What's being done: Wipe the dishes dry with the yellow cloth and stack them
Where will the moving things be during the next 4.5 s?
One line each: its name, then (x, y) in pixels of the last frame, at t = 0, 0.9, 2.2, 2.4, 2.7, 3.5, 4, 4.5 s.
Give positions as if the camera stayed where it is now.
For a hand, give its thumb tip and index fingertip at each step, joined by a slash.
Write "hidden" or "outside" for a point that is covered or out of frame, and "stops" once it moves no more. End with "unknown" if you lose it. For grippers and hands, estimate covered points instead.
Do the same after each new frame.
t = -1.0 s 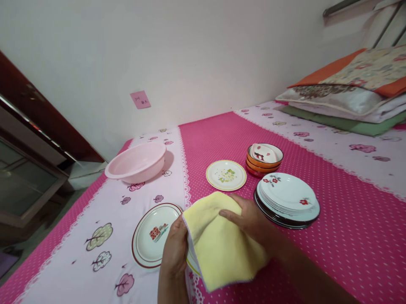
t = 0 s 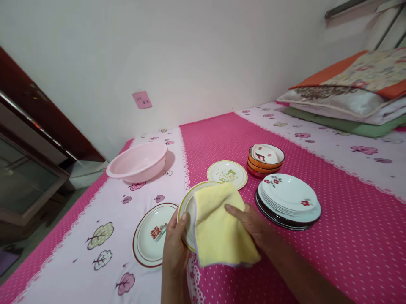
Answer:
left hand: (187, 211)/(187, 204) (186, 210)/(185, 203) (177, 211)/(181, 207) unknown
right hand: (225, 205)/(220, 205) (222, 209)/(216, 206) (222, 212)/(215, 208) (222, 212)/(214, 212) (221, 214)/(214, 211) (224, 209)/(218, 211) (224, 215)/(216, 211) (222, 215)/(215, 211)

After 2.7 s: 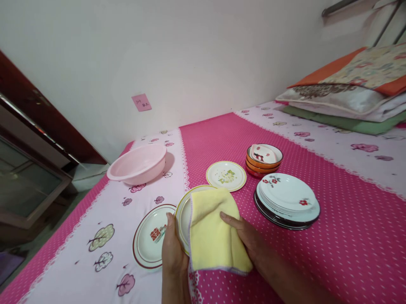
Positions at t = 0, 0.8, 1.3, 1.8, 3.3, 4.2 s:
yellow cloth: (216, 232) (217, 226) (217, 234) (215, 231) (217, 222) (214, 220)
left hand: (174, 210)/(187, 205) (179, 211)/(194, 202) (179, 210)/(187, 208) (176, 212)/(180, 206) (186, 210)/(190, 204) (186, 210)/(190, 205)

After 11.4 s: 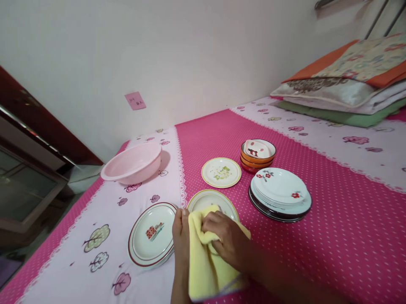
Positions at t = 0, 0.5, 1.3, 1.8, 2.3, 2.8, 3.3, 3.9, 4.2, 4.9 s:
yellow cloth: (213, 255) (234, 240) (219, 241) (220, 229) stops
yellow-rimmed plate with green floral print: hidden (184, 218) (186, 204) (195, 203) (208, 179) (213, 173) (213, 172) (216, 172) stops
right hand: (216, 239)/(203, 238) (230, 223)/(220, 223) (210, 234)/(207, 225) (209, 232)/(204, 220) (209, 233)/(206, 226) (208, 233)/(206, 224) (207, 234)/(206, 224) (206, 235)/(206, 225) (206, 234)/(206, 224) (206, 233)/(201, 215)

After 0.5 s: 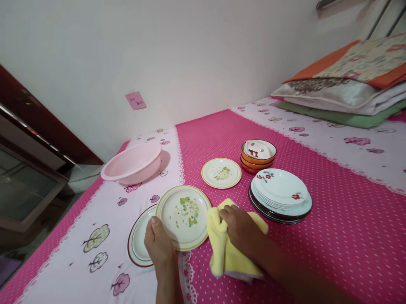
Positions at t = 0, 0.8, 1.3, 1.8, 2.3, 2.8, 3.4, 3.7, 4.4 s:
yellow cloth: (233, 241) (219, 242) (220, 230) stops
yellow-rimmed plate with green floral print: (183, 218) (186, 205) (195, 203) (208, 179) (213, 173) (213, 173) (216, 173) stops
left hand: (156, 215)/(165, 222) (163, 213)/(167, 211) (176, 207)/(178, 208) (191, 171)/(192, 172) (199, 164)/(199, 164) (201, 164)/(199, 165) (204, 164)/(200, 163) (205, 162)/(201, 161) (237, 182)/(239, 169)
right hand: (230, 224)/(220, 223) (210, 235)/(206, 226) (208, 233)/(203, 221) (209, 233)/(206, 226) (208, 234)/(206, 225) (207, 235)/(206, 225) (206, 235)/(206, 225) (206, 235)/(206, 224) (206, 234)/(201, 215)

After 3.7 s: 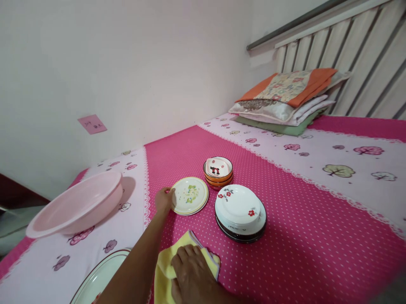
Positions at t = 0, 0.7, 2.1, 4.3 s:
left hand: (173, 187)/(170, 186) (206, 204)/(206, 190) (183, 212)/(189, 213) unknown
right hand: (173, 285)/(173, 269) (173, 284)/(168, 258) (171, 281)/(170, 262) (177, 275)/(172, 270)

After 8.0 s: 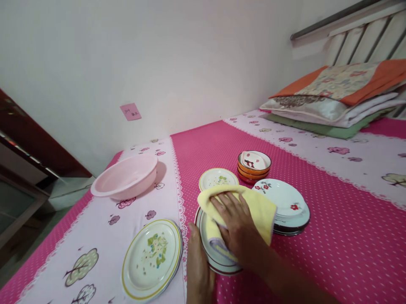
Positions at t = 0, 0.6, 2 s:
yellow cloth: (238, 218) (231, 253) (225, 238)
red-rimmed plate with red emblem: (223, 237) (203, 223) (226, 267)
left hand: (194, 219)/(206, 207) (176, 225)/(196, 216) (211, 238)/(213, 229)
right hand: (219, 221)/(210, 199) (212, 249)/(200, 225) (233, 251)/(212, 232)

